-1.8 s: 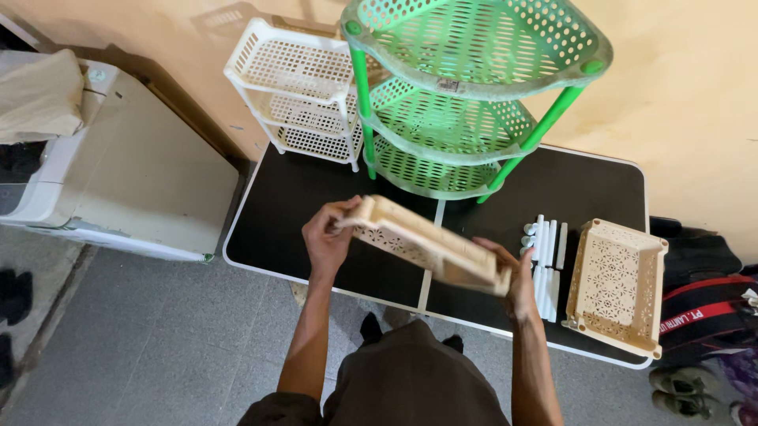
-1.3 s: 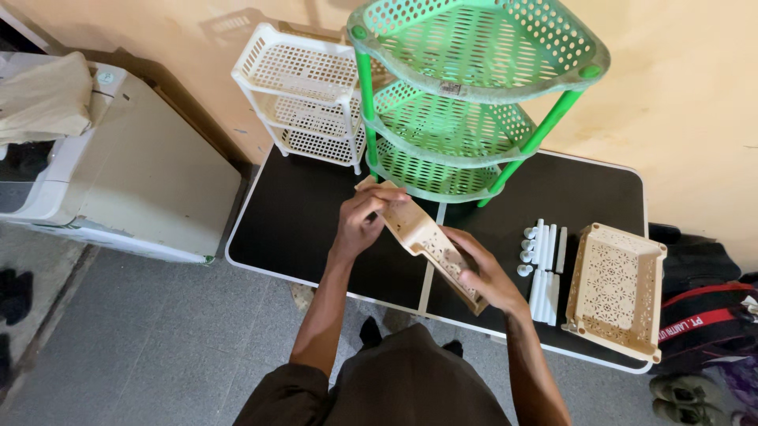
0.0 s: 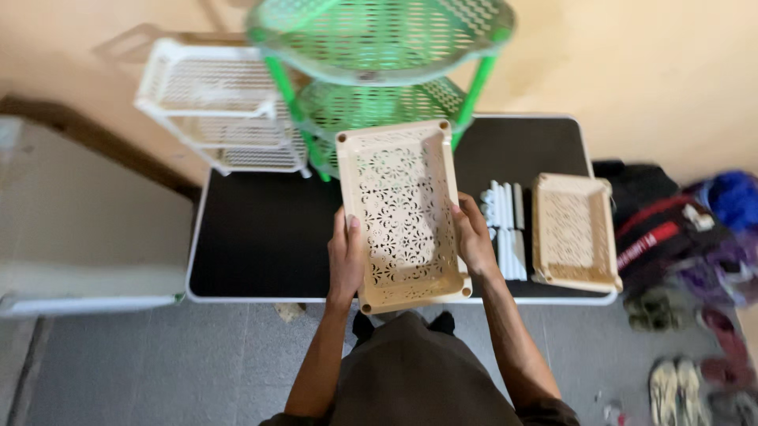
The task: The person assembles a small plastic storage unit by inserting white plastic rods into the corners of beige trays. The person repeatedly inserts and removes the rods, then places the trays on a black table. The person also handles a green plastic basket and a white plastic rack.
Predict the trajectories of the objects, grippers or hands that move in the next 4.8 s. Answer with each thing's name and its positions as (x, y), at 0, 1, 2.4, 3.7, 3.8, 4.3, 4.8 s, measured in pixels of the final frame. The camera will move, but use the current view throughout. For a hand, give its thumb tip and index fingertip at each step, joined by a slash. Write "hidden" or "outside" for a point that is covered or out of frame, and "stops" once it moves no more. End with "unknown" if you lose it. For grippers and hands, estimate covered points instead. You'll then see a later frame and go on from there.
beige perforated plastic tray: (400, 217) (616, 243) (567, 228) (580, 232) stops
left hand: (354, 219)/(353, 203) (575, 224)/(573, 219) (539, 226)/(530, 220) (415, 185)/(410, 172) (375, 182)/(370, 170) (295, 155)/(284, 143) (293, 92)/(266, 69)
right hand: (454, 208)/(445, 198) (670, 267)/(659, 261) (605, 233)/(604, 232) (525, 177)/(532, 163) (497, 168)/(504, 151) (451, 148)/(463, 128) (446, 87)/(466, 82)

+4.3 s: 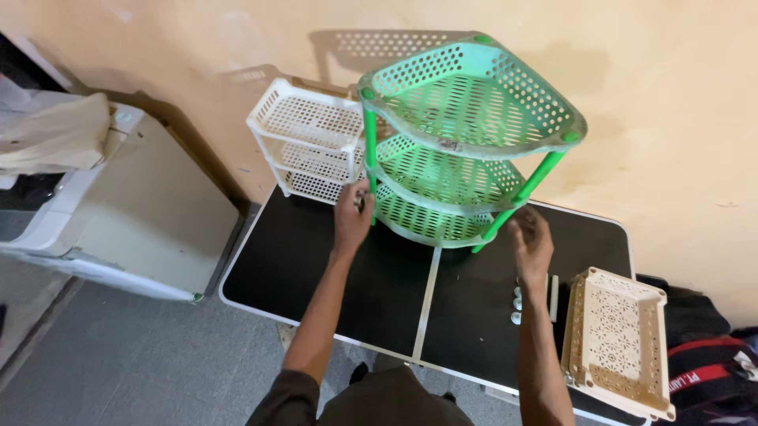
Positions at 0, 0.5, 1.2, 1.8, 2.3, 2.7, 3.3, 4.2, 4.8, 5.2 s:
green three-tier plastic corner rack: (452, 156) (455, 153) (461, 165) (449, 219) (445, 223) (445, 222) (438, 233) (427, 250) (391, 259) (399, 263)
left hand: (371, 195)/(365, 182) (384, 142)/(368, 120) (383, 159)/(375, 143) (360, 217)/(352, 202) (355, 221)/(347, 208) (355, 220)/(349, 209) (341, 211)/(325, 181) (417, 177)/(396, 162) (464, 201)/(441, 178) (485, 202)/(497, 156)
right hand: (512, 224)/(527, 209) (518, 169)/(538, 169) (532, 180)/(540, 188) (524, 246)/(530, 246) (518, 249)/(524, 251) (516, 251)/(525, 249) (557, 240)/(577, 209) (458, 177)/(480, 188) (504, 173)/(519, 140) (494, 186)/(509, 153)

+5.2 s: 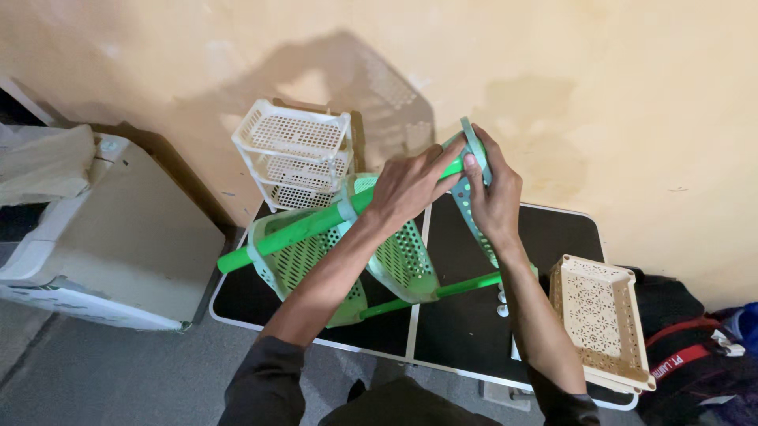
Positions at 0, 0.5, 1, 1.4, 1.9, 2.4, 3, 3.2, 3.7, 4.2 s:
green three-tier plastic corner rack: (391, 239) (396, 250) (410, 255) (426, 246) (440, 244) (428, 237) (457, 219) (472, 212) (456, 228) (413, 233)
left hand: (461, 174)/(466, 131) (461, 180)/(463, 128) (461, 183)/(453, 144) (464, 181)/(449, 152) (480, 215)/(462, 170) (488, 267)/(475, 222) (473, 301)/(473, 274) (453, 261)/(456, 256) (490, 143)/(476, 126) (452, 157)/(451, 137)
right hand: (467, 154)/(476, 127) (494, 143)/(496, 123) (468, 153)/(477, 122) (515, 127)/(498, 127) (524, 135)/(530, 110) (515, 149)/(508, 125) (529, 146)/(519, 122) (534, 132)/(524, 107) (522, 143)/(503, 123) (517, 127)/(491, 117)

